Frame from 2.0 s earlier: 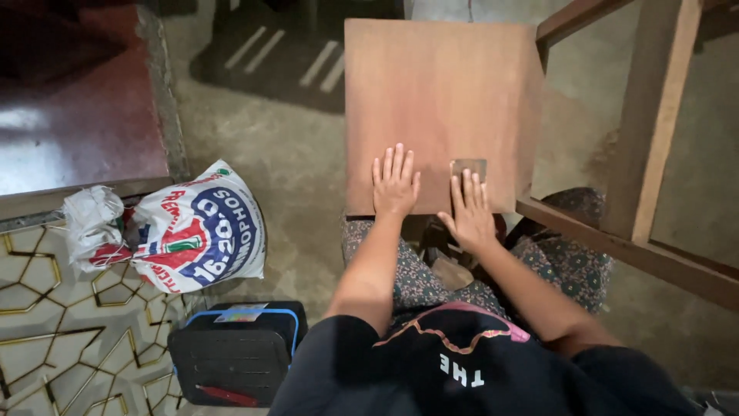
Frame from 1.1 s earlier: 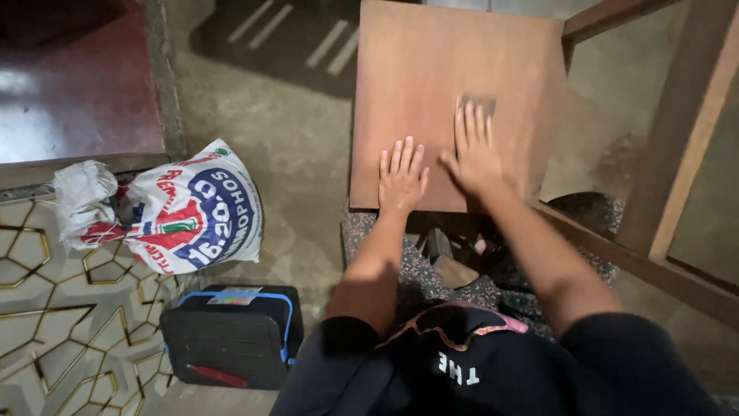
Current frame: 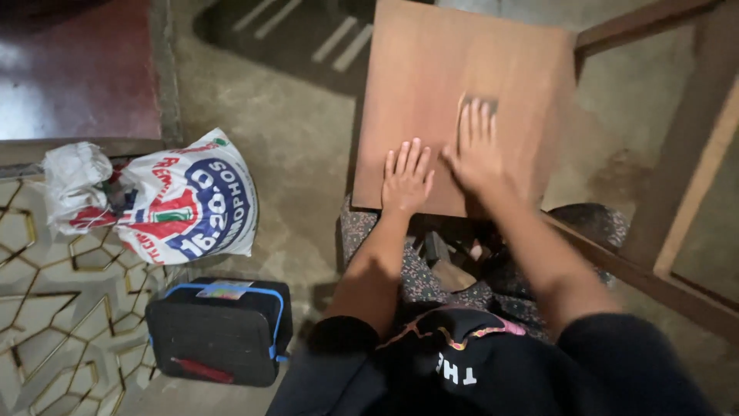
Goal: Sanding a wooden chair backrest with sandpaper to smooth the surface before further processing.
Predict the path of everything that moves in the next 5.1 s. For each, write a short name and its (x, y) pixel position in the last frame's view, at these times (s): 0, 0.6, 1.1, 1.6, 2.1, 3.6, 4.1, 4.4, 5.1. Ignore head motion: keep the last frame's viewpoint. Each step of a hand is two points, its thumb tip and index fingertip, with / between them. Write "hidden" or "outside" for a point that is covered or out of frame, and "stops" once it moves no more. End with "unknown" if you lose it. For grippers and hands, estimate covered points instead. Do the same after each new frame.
small brown sandpaper piece: (479, 112) (473, 64) (470, 67) (478, 129) (467, 26) (463, 153) (447, 166) (421, 175) (417, 151)
left hand: (432, 171)/(428, 146) (433, 169)/(428, 146) (434, 169)/(430, 145) (434, 173)/(429, 150) (435, 167)/(430, 143) (431, 173)/(430, 151) (458, 190)/(457, 162) (434, 196)/(431, 166) (431, 175)/(427, 144)
right hand: (444, 144)/(466, 106) (439, 101)/(464, 63) (440, 106)/(460, 68) (436, 161)/(457, 121) (427, 62)/(447, 21) (437, 171)/(450, 142) (466, 217)/(507, 164) stops

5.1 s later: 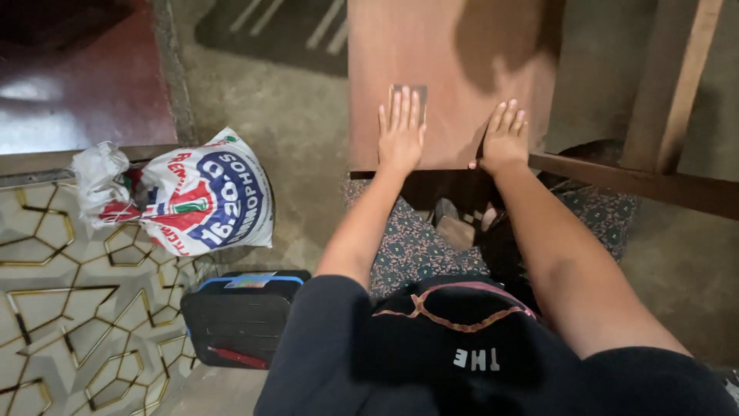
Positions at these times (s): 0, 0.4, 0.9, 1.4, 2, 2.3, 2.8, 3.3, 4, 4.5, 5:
small brown sandpaper piece: (408, 103) (415, 123) outside (452, 114) (494, 117) (449, 124) (405, 72) outside (427, 85) outside (443, 137)
left hand: (425, 126)/(416, 94) (437, 145)/(425, 115) (454, 31)/outside (475, 148)/(463, 109) (495, 138)/(486, 105) (470, 150)/(461, 114) (433, 92)/(415, 59) (435, 3)/outside (452, 108)/(437, 74) (462, 13)/outside (467, 161)/(456, 128)
right hand: (473, 167)/(502, 105) (473, 168)/(504, 105) (474, 168)/(505, 105) (471, 170)/(503, 106) (508, 126)/(535, 94) (494, 123)/(516, 90) (476, 96)/(502, 64) (484, 90)/(502, 58) (485, 96)/(500, 68) (487, 90)/(502, 62) (489, 96)/(500, 67)

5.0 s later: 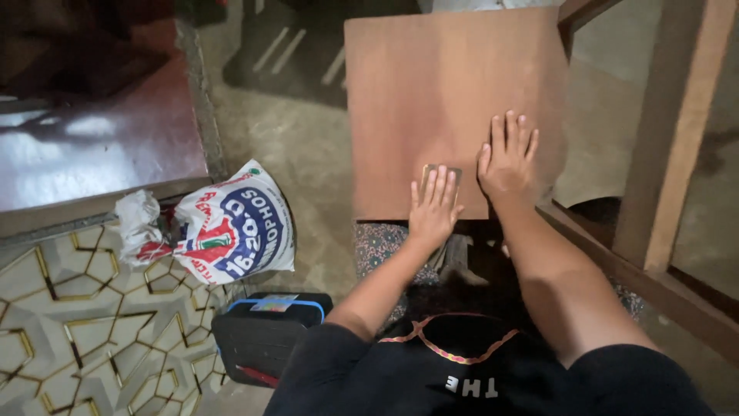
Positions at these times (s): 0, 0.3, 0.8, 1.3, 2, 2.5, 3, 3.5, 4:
small brown sandpaper piece: (440, 181) (457, 78) (456, 78) (422, 174) (392, 53) (384, 187) (363, 25) (369, 138) (362, 110)
left hand: (466, 205)/(454, 173) (482, 106)/(470, 69) (478, 109)/(467, 70) (443, 198)/(432, 166) (419, 76)/(396, 42) (415, 207)/(390, 177) (399, 48)/(367, 15) (407, 157)/(376, 127) (396, 133)/(367, 99)
right hand: (485, 143)/(495, 115) (487, 143)/(496, 115) (486, 140)/(494, 112) (448, 147)/(459, 119) (443, 147)/(452, 118) (446, 145)/(453, 120) stops

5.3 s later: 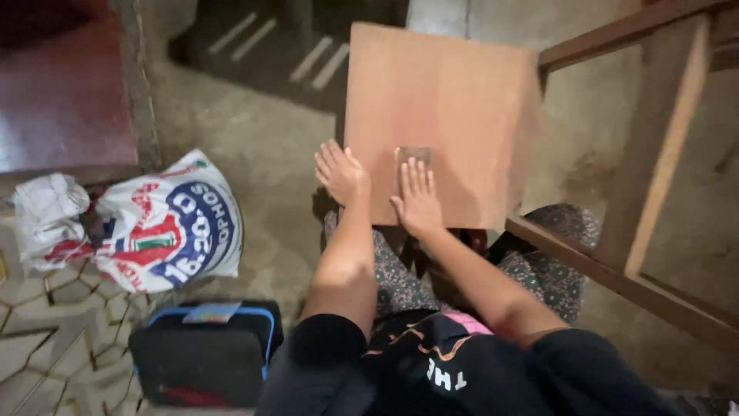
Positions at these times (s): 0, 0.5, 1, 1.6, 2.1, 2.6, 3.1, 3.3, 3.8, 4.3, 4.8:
small brown sandpaper piece: (413, 165) (462, 19) (470, 190) (514, 60) (500, 139) (492, 119) (507, 41) (484, 132) (480, 137) (490, 29) (471, 190)
left hand: (347, 149)/(329, 140) (349, 139)/(343, 137) (345, 149)/(331, 143) (433, 171)/(424, 145) (430, 171)/(421, 146) (428, 171)/(420, 146) (432, 168)/(424, 142) (432, 172)/(425, 147) (431, 172)/(422, 147) (430, 166)/(422, 140) (428, 171)/(419, 147)
right hand: (390, 196)/(403, 164) (432, 47)/(451, 10) (444, 217)/(460, 187) (469, 85)/(506, 52) (461, 167)/(489, 135) (452, 144)/(482, 111) (462, 71)/(495, 36) (444, 167)/(471, 130) (439, 164)/(466, 129) (450, 51)/(478, 20) (443, 212)/(465, 180)

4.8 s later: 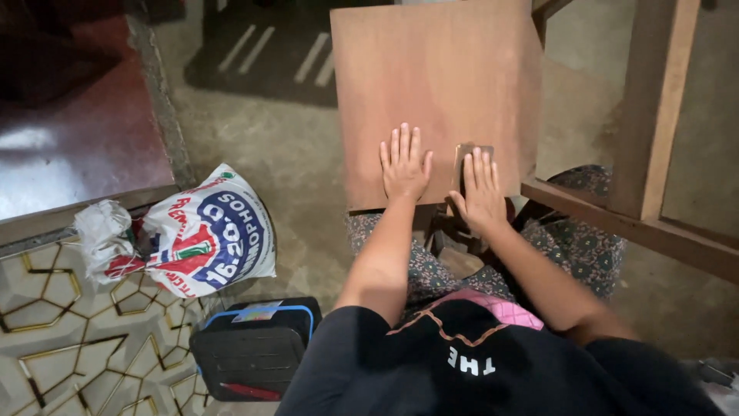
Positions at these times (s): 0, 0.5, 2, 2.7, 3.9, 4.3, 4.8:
small brown sandpaper piece: (475, 163) (457, 36) (516, 18) (491, 163) (504, 169) (533, 72) (500, 123)
left hand: (430, 150)/(416, 128) (431, 148)/(417, 123) (444, 155)/(432, 127) stops
right hand: (448, 190)/(468, 153) (429, 73)/(448, 28) (469, 42)/(510, 8) (451, 180)/(485, 150) (466, 194)/(495, 160) (478, 94)/(528, 61) (458, 154)/(490, 115)

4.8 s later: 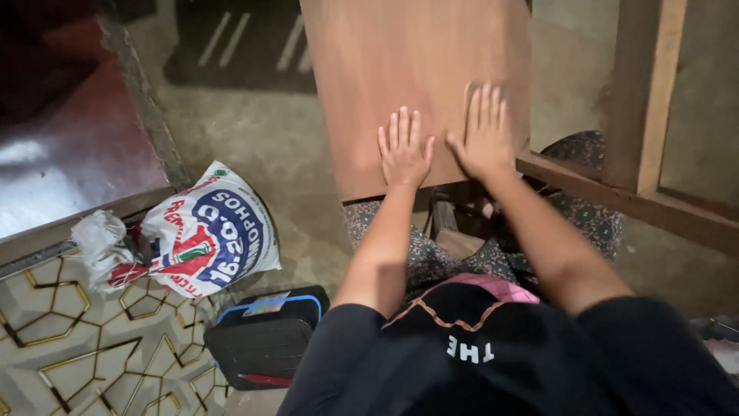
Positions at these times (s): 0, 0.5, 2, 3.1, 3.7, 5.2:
small brown sandpaper piece: (486, 99) (454, 51) (426, 5) (403, 64) (401, 38) outside
left hand: (432, 136)/(417, 111) (428, 136)/(414, 111) (386, 141)/(371, 121) (387, 144)/(369, 123) (390, 141)/(372, 120) (402, 10)/outside
right hand: (445, 135)/(476, 91) (423, 85)/(443, 43) (390, 48)/outside (374, 104)/(391, 58) (370, 79)/(391, 32) (436, 94)/(450, 61)

